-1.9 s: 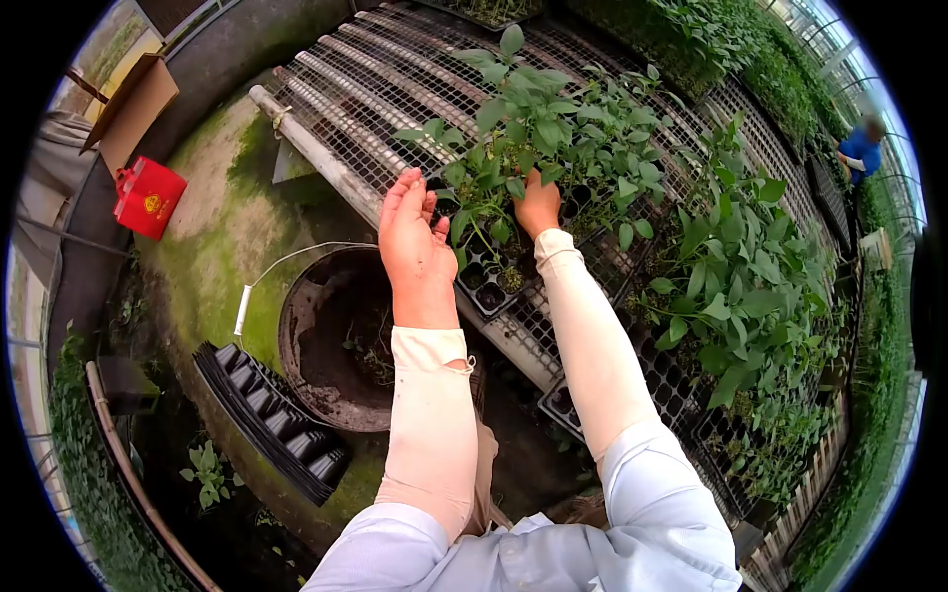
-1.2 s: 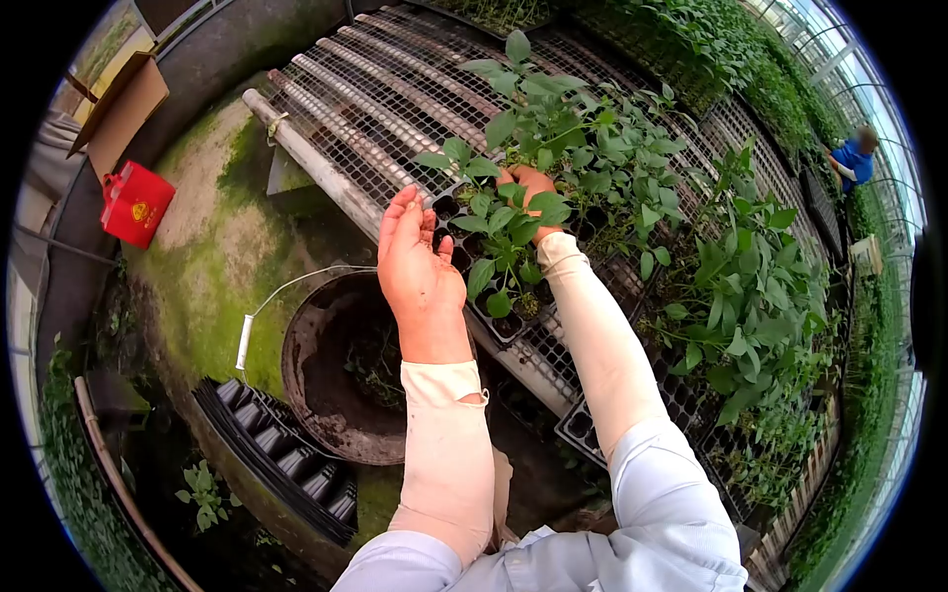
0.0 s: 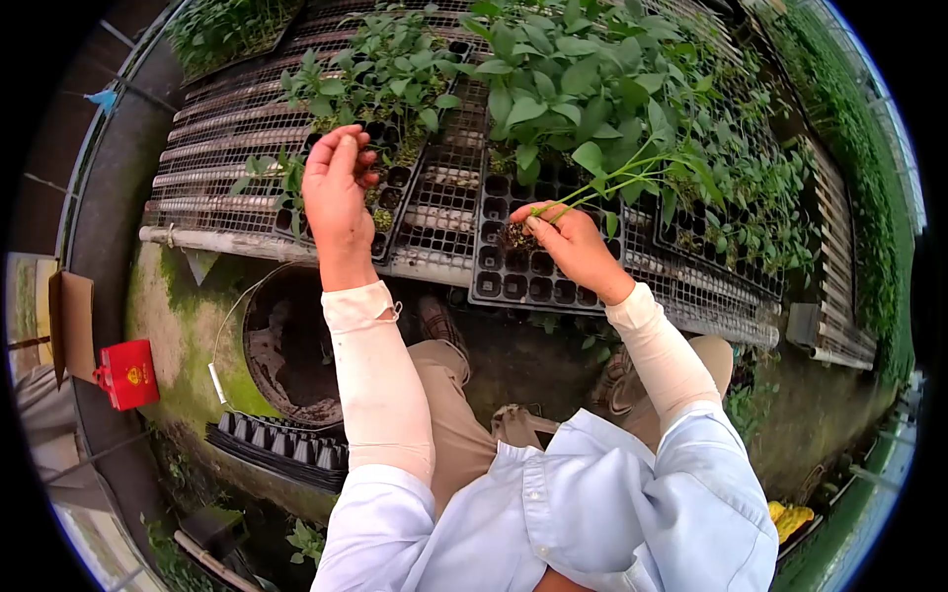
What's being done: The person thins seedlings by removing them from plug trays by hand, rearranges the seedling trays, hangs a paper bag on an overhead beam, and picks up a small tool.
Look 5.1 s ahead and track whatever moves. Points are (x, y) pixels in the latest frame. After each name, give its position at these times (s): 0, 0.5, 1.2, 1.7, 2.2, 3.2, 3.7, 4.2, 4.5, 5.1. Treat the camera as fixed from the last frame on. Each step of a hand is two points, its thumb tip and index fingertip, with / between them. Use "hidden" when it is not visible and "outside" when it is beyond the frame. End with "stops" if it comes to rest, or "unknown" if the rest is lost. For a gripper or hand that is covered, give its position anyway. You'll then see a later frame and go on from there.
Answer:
black plug tray with sparse seedlings: (378, 141) (378, 141) (378, 141) (378, 141) (378, 141) (367, 149) (365, 133) (372, 133) (355, 151) (335, 161)
bunch of tall leafy seedlings: (622, 175) (635, 131) (597, 110) (598, 110) hidden hidden hidden hidden hidden hidden
left hand: (348, 138)/(355, 130) (582, 217)/(589, 204) (552, 169)/(546, 155) (550, 177)/(539, 161) (354, 226)/(353, 226) (340, 231)/(329, 221) (335, 228)/(322, 221) (332, 214)/(317, 215) (282, 241)/(264, 231) (263, 285)/(238, 275)
right hand: (536, 221)/(523, 223) (594, 204)/(585, 194) (574, 170)/(567, 162) (575, 176)/(575, 173) (555, 224)/(554, 212) (574, 168)/(574, 167) (570, 183)/(575, 172) (493, 186)/(489, 176) (449, 129)/(441, 131) (403, 98)/(419, 103)

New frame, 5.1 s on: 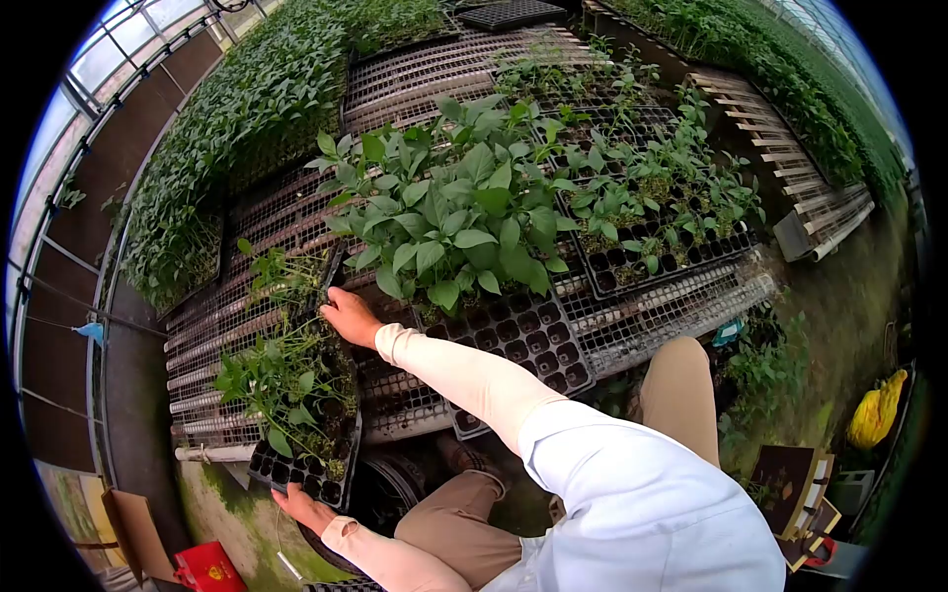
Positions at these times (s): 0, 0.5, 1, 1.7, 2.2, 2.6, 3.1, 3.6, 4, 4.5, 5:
black plug tray with sparse seedlings: (304, 370) (330, 356) (640, 373) (790, 371) (837, 444) (843, 425) (861, 511) hidden outside outside outside
left hand: (293, 483)/(272, 480) (283, 544)/(250, 525) (424, 472)/(382, 443) (647, 374)/(649, 320) (735, 373)/(749, 304) (757, 388)/(767, 293) (886, 387)/(896, 305) unknown
right hand: (321, 308)/(336, 305) (429, 276)/(456, 272) (886, 311)/(878, 316) (858, 437)/(848, 446) (856, 477)/(845, 490) (862, 467)/(851, 479) unknown

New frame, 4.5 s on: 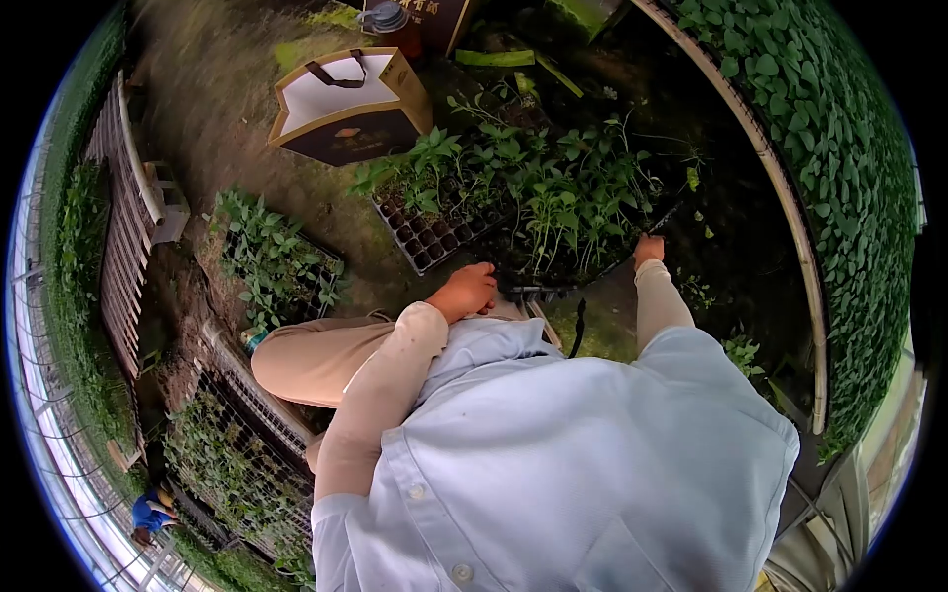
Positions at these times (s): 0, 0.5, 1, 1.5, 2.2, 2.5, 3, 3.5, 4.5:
black plug tray with sparse seedlings: (585, 225) (596, 253) (577, 189) stops
left hand: (489, 288)/(490, 264) (369, 255)/(369, 227) (175, 429)/(160, 418) (240, 556)/(226, 555) (248, 529)/(235, 527) (253, 522)/(242, 517) (256, 517)/(248, 512) (250, 504)/(241, 498) (248, 488)/(238, 483)
right hand: (641, 230)/(645, 237) (624, 279)/(631, 284) (479, 213)/(480, 218) (470, 250)/(474, 236) (506, 211)/(511, 212) (525, 240)/(528, 240) (497, 244)/(502, 242) (490, 219)/(493, 211) (462, 277)/(470, 272)

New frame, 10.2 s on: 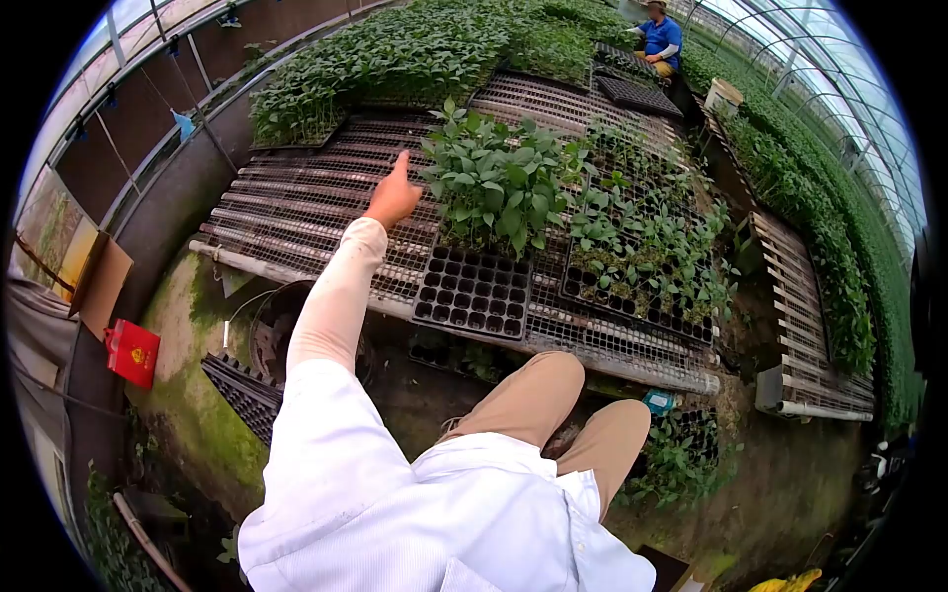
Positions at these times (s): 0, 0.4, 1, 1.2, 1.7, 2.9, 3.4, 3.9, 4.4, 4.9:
left hand: (416, 190)/(406, 153) (754, 127)/(829, 95) unknown
right hand: (577, 521)/(575, 523) (583, 526)/(581, 527) (571, 533)/(571, 533) (567, 534)/(567, 534) (596, 502)/(595, 505) (585, 541)/(577, 547) (579, 528)/(574, 532) (582, 527)/(575, 533) (582, 534)/(576, 538) (646, 515)/(644, 510)

